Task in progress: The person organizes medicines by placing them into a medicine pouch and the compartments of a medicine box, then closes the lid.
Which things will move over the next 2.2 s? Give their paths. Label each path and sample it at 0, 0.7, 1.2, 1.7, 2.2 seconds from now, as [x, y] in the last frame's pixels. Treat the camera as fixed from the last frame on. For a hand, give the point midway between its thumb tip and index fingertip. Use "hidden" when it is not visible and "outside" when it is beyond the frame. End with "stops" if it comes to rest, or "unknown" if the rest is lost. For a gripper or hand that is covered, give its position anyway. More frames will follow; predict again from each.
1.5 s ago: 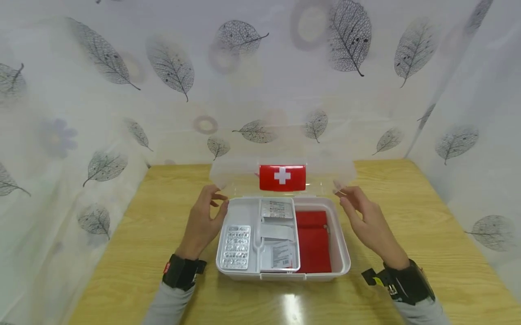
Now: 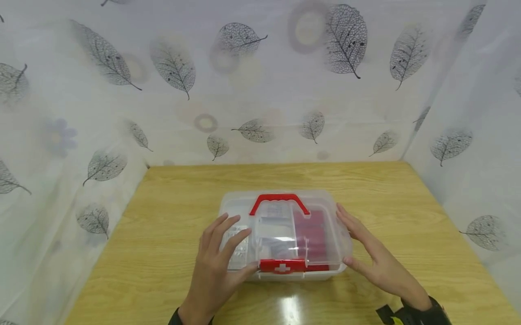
clear plastic medicine box with red handle and latch: [284, 237] [282, 238] [282, 237] [281, 215] hidden
left hand: [255, 248] [260, 273] [261, 262] [260, 237] unknown
right hand: [340, 237] [335, 251] [329, 245] [321, 223] unknown

